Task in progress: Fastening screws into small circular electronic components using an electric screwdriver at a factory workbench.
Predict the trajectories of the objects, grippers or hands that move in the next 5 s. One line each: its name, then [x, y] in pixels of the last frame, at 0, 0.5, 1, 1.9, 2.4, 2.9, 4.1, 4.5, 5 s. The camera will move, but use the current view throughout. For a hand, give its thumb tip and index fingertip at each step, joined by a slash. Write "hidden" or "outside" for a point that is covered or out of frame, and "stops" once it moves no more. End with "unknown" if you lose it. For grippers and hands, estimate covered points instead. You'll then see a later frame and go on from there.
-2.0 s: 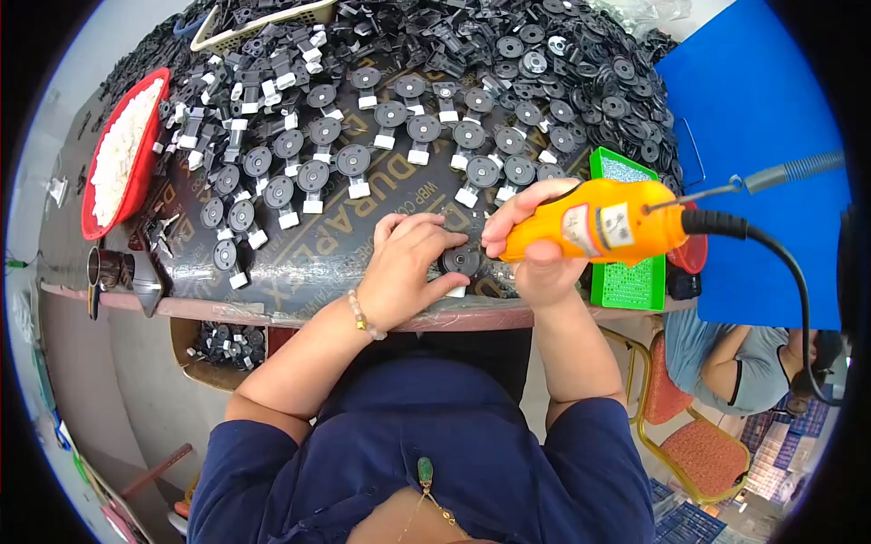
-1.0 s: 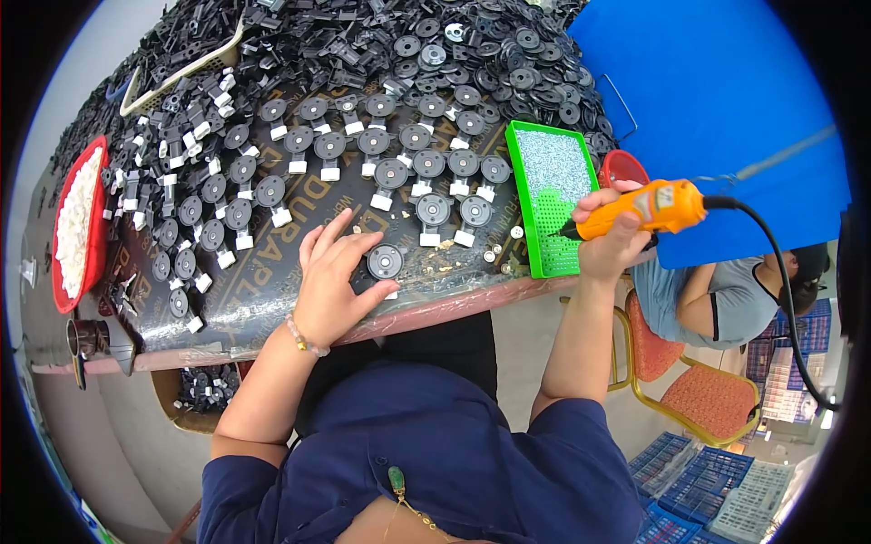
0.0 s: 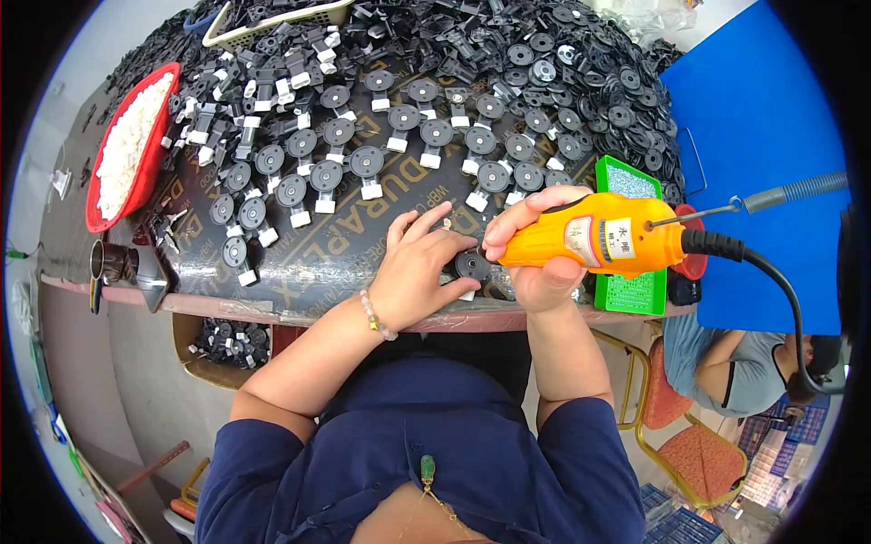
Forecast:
orange electric screwdriver: [591, 235] [633, 264] [702, 272] [714, 305] [600, 270] [594, 263] [710, 275] [708, 279] [660, 307]
black disc component with white tab: [472, 267] [467, 264] [464, 262] [467, 262] [469, 264] [467, 264] [352, 240] stops
black disc component with white tab: [366, 162] [366, 162] [366, 162] [366, 162] [366, 162] [366, 162] [472, 256] stops
left hand: [469, 286]/[469, 247] [466, 283]/[467, 245] [462, 282]/[463, 244] [464, 284]/[466, 241] [468, 286]/[471, 245] [469, 286]/[468, 247] [464, 276]/[478, 237] [462, 276]/[464, 230] [465, 275]/[468, 235]
right hand: [572, 276]/[535, 194] [623, 304]/[581, 206] [697, 274]/[687, 243] [723, 332]/[710, 258] [585, 317]/[545, 224] [578, 303]/[535, 219] [707, 278]/[694, 246] [707, 286]/[697, 249] [643, 357]/[614, 239]

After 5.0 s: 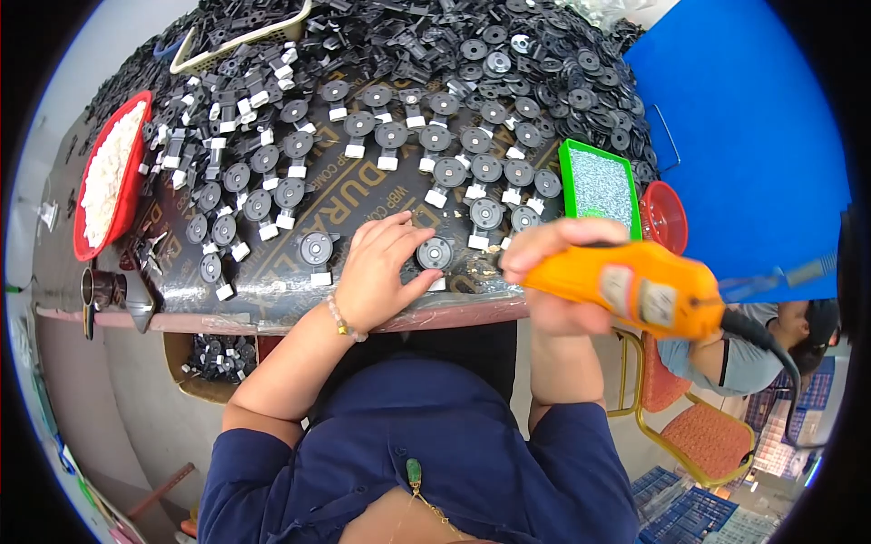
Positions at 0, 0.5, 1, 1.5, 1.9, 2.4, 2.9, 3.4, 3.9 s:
orange electric screwdriver: [621, 286] [553, 213] [593, 219] [691, 249] [697, 262] [577, 253] [566, 231] [528, 211] [673, 238]
left hand: [432, 274]/[431, 234] [436, 275]/[433, 234] [434, 274]/[431, 236] [435, 275]/[432, 236] [433, 276]/[433, 235] [431, 271]/[433, 253] [442, 268]/[431, 234] stops
right hand: [605, 340]/[566, 220] [527, 251]/[491, 182] [587, 252]/[530, 170] [687, 244]/[677, 221] [699, 264]/[688, 229] [588, 313]/[519, 205] [568, 273]/[514, 185] [485, 248]/[462, 188] [665, 254]/[646, 202]

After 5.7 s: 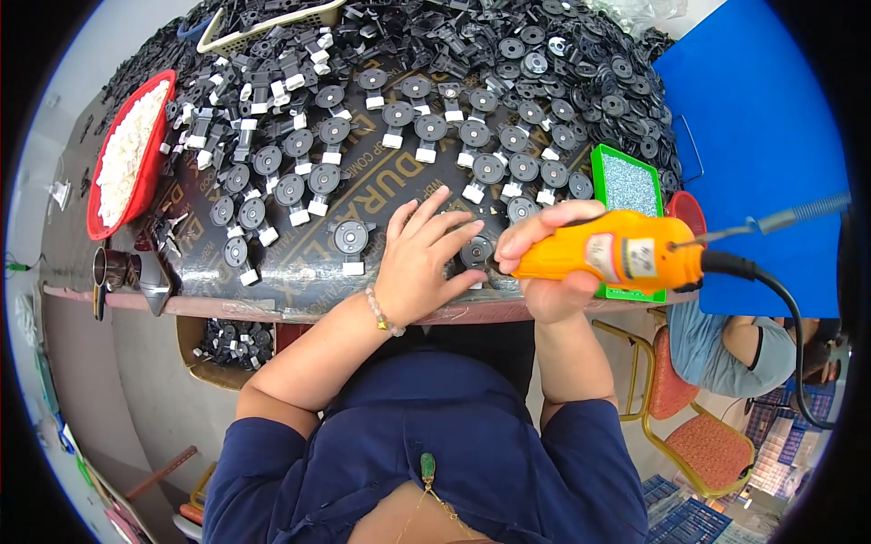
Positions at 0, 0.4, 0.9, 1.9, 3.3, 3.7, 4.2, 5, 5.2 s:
orange electric screwdriver: [607, 253] [630, 280] [617, 277] [641, 263] [711, 287] [714, 264] [697, 228] [656, 254] [597, 210]
black disc component with white tab: [235, 252] [235, 252] [235, 252] [235, 252] [235, 261] [433, 249] [454, 243] stops
left hand: [475, 274]/[479, 235] [473, 270]/[482, 261] [475, 275]/[475, 255] [466, 282]/[465, 244] [254, 265]/[240, 250] [430, 268]/[425, 223] [453, 268]/[454, 221] stops
right hand: [589, 292]/[546, 211] [634, 342]/[586, 229] [622, 332]/[572, 226] [647, 315]/[591, 211] [724, 309]/[703, 243] [713, 269]/[701, 230] [695, 233]/[680, 200] [660, 295]/[614, 193] [584, 249]/[539, 166]

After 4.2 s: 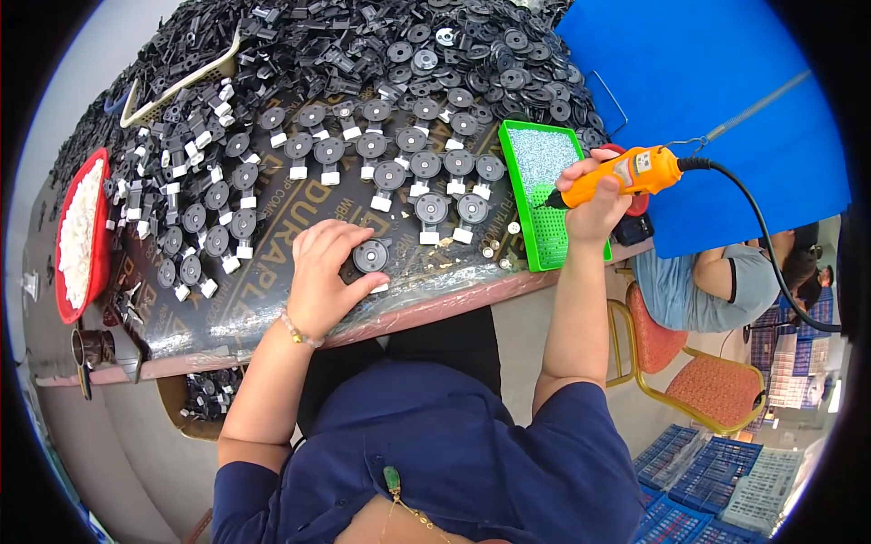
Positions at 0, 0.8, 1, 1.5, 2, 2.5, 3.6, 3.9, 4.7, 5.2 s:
orange electric screwdriver: [621, 175] [552, 213] [471, 186] [448, 192] [480, 196] [495, 203] [473, 197] [450, 188] [622, 149] [618, 171]
left hand: [380, 280]/[368, 234] [384, 278]/[370, 237] [384, 278]/[372, 238] [387, 280]/[374, 242] [391, 275]/[379, 238] [369, 260]/[374, 252] [378, 268]/[365, 216] [388, 280]/[374, 244] stops
right hand: [616, 181]/[597, 152] [563, 254]/[496, 164] [456, 229]/[414, 161] [417, 232]/[397, 182] [495, 234]/[420, 169] [528, 267]/[441, 174] [502, 241]/[422, 168] [446, 223]/[402, 170] [612, 147]/[596, 130] [610, 171]/[592, 151]

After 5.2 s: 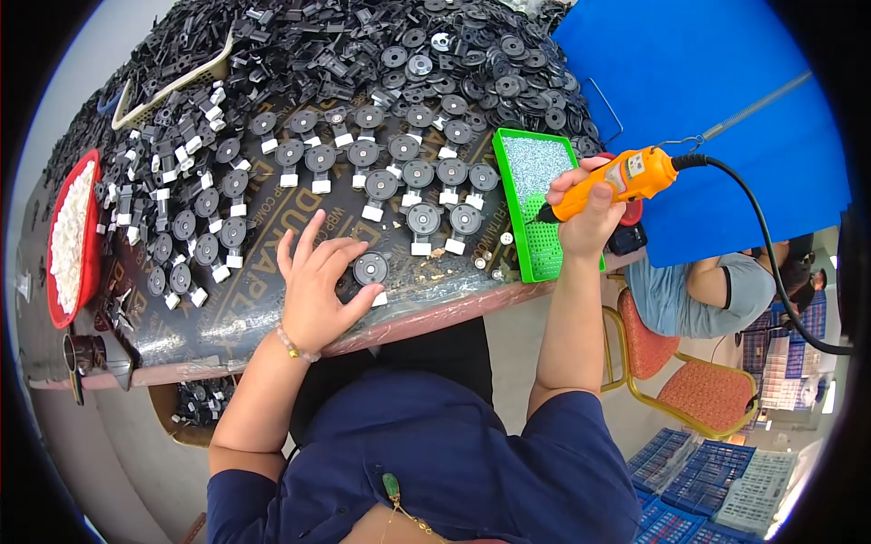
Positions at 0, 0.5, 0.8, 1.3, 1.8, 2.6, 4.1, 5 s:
orange electric screwdriver: [614, 182] [614, 189] [627, 200] [488, 258] [450, 252] [619, 235] [624, 215] [492, 227]
black disc component with white tab: [233, 231] [233, 231] [233, 231] [233, 231] [233, 231] [233, 231] [356, 272] [357, 271]
left hand: [376, 288]/[361, 248] [374, 288]/[362, 248] [376, 290]/[361, 249] [378, 291]/[370, 249] [382, 291]/[373, 252] [240, 249]/[237, 218] [366, 292]/[348, 245] [370, 291]/[354, 254]
right hand: [606, 183]/[587, 162] [607, 191]/[592, 166] [625, 209]/[604, 170] [480, 313]/[421, 217] [429, 301]/[390, 231] [642, 274]/[588, 191] [622, 226]/[599, 186] [499, 281]/[424, 191]

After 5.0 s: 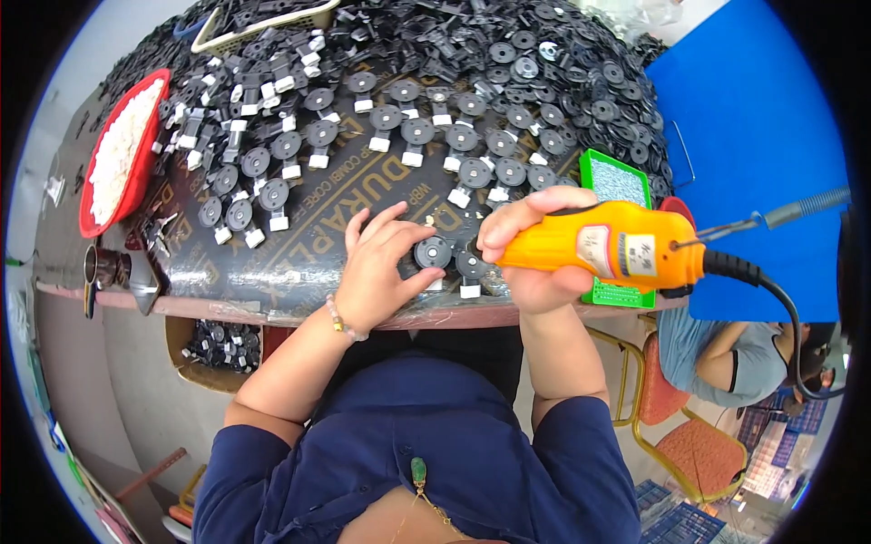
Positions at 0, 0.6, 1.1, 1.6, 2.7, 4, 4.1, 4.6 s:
orange electric screwdriver: [599, 245] [556, 217] [547, 216] [578, 255] [564, 218] [683, 244] [685, 246] [706, 304]
right hand: [598, 295]/[537, 194] [537, 253]/[495, 185] [515, 249]/[483, 185] [575, 305]/[514, 207] [550, 258]/[501, 189] [680, 251]/[666, 214] [680, 253]/[666, 215] [701, 344]/[688, 240]

